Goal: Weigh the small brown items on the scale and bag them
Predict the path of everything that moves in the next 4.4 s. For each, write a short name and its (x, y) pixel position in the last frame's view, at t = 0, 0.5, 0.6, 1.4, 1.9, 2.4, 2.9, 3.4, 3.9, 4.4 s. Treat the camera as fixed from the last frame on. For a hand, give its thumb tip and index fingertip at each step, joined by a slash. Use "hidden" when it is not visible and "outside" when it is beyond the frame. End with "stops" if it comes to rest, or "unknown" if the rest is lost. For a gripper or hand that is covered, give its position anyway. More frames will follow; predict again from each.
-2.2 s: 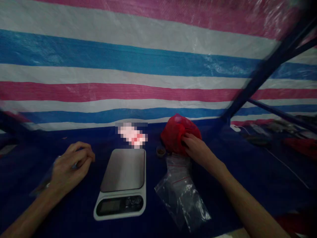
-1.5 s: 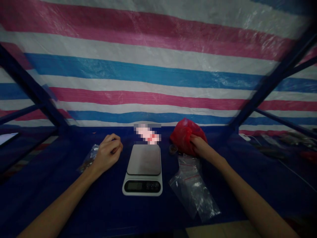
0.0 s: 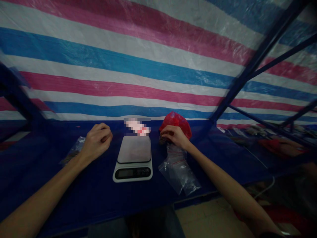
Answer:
left hand: (109, 135)/(107, 143) (109, 135)/(107, 143) (110, 135)/(108, 143) (112, 136)/(110, 143) (113, 136)/(114, 143) (121, 141)/(123, 148) (122, 142)/(123, 149) (121, 141)/(122, 148) (118, 139)/(119, 146) (112, 136)/(113, 144)
right hand: (161, 135)/(161, 135) (162, 136)/(159, 138) (162, 136)/(159, 138) (161, 134)/(158, 129) (172, 134)/(167, 135) (167, 143)/(167, 142) (168, 137)/(167, 139) (170, 132)/(164, 133) (178, 134)/(175, 132) (179, 135)/(171, 133)

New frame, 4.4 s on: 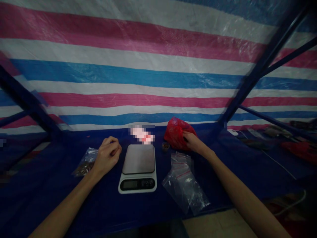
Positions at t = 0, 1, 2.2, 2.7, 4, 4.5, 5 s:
left hand: (117, 147)/(119, 155) (114, 147)/(112, 154) (120, 148)/(116, 157) (122, 148)/(118, 158) (120, 150)/(120, 158) (116, 148)/(112, 156) (115, 148)/(111, 155)
right hand: (184, 142)/(176, 139) (186, 134)/(182, 134) (165, 142)/(164, 145) (165, 145)/(163, 148) (173, 148)/(171, 149) (175, 146)/(171, 147) (173, 155)/(169, 150)

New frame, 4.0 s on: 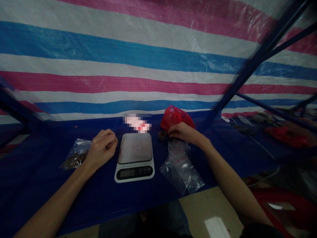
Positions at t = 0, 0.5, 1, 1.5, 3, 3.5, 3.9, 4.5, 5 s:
small clear plastic cup: (162, 136) (162, 136) (162, 136) (162, 136) (163, 134) (146, 148) (138, 147) stops
small clear zip bag: hidden hidden hidden hidden hidden hidden hidden (175, 152) (155, 175)
portion of small brown items: (162, 135) (162, 135) (162, 135) (162, 135) (163, 135) (146, 149) (138, 148) stops
left hand: (113, 140)/(114, 148) (109, 138)/(105, 147) (107, 138)/(104, 146) (112, 141)/(121, 132) (112, 143)/(119, 123) (111, 141)/(116, 122) (111, 140)/(115, 122) (123, 151)/(128, 138) (156, 175)/(167, 160)
right hand: (170, 136)/(167, 137) (171, 133)/(168, 135) (170, 143)/(166, 138) (155, 179)/(148, 177) (160, 139)/(159, 121) (147, 138)/(144, 119) (153, 147)/(148, 128) (181, 158)/(181, 160) (158, 184)/(151, 181)

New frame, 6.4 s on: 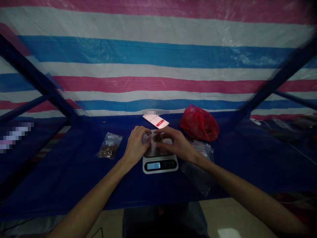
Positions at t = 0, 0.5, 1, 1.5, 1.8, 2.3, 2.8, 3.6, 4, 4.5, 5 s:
small clear plastic cup: (158, 138) (155, 135) (163, 122) (183, 144) (181, 144) stops
small clear zip bag: (146, 138) (144, 138) (139, 134) (141, 142) (138, 141) (137, 141) (155, 140) (165, 138) (163, 137) (163, 139) (164, 141)
portion of small brown items: (158, 138) (152, 134) (139, 134) (141, 146) (138, 144) (137, 143) (154, 142) (158, 140) (160, 140) (161, 141) (163, 143)
left hand: (149, 138)/(151, 135) (146, 138)/(148, 134) (149, 133)/(148, 130) (152, 135)/(146, 130) (149, 132)/(142, 128) (145, 130)/(141, 127) (160, 130)/(161, 129) (169, 135)/(171, 133) (173, 128)/(174, 128) (163, 128)/(163, 130) (168, 135)/(165, 135)
right hand: (156, 145)/(154, 133) (149, 141)/(146, 133) (158, 124)/(151, 115) (182, 146)/(184, 147) (180, 148)/(180, 143) (181, 146)/(180, 135) (163, 148)/(159, 141) (183, 148)/(182, 134) (181, 137)/(178, 129) (169, 127)/(168, 132) (175, 126)/(171, 128)

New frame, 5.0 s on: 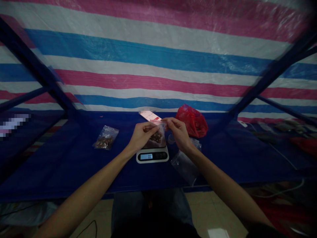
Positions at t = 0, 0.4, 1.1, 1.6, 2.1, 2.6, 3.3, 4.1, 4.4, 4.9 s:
small clear zip bag: (157, 134) (159, 132) (169, 134) (171, 134) (171, 131) (161, 115) (130, 127) (110, 130) (120, 124) (126, 124)
portion of small brown items: (157, 138) (157, 136) hidden hidden (171, 137) (171, 137) (171, 137) (170, 135) (168, 135) (169, 137)
left hand: (160, 129)/(158, 129) (159, 130)/(160, 130) (168, 130)/(172, 132) (168, 128)/(174, 132) (168, 124)/(175, 126) (159, 114)/(166, 111) (134, 124)/(133, 123) (112, 128)/(108, 129) (123, 120)/(121, 121) (129, 123)/(127, 126)
right hand: (167, 120)/(164, 123) (170, 140)/(172, 124) (167, 144)/(171, 134) (167, 145)/(173, 128) (166, 147)/(172, 126) (172, 145)/(171, 126) (170, 144)/(168, 136) (172, 139)/(163, 131) (171, 135)/(165, 134) (172, 128)/(170, 129)

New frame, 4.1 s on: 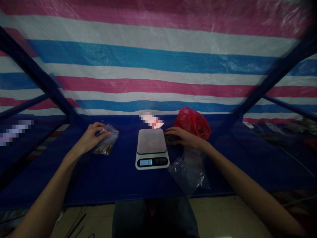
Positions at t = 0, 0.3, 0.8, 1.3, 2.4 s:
small clear zip bag: (110, 134) (119, 128) (126, 128) (126, 127) (123, 126)
left hand: (111, 132)/(108, 133) (122, 124)/(120, 125) (128, 127)/(126, 130) (128, 127)/(126, 130) (124, 126)/(123, 128)
right hand: (173, 143)/(164, 135) (172, 139)/(166, 138) (173, 132)/(170, 133) (168, 140)/(167, 137) (166, 130)/(162, 125)

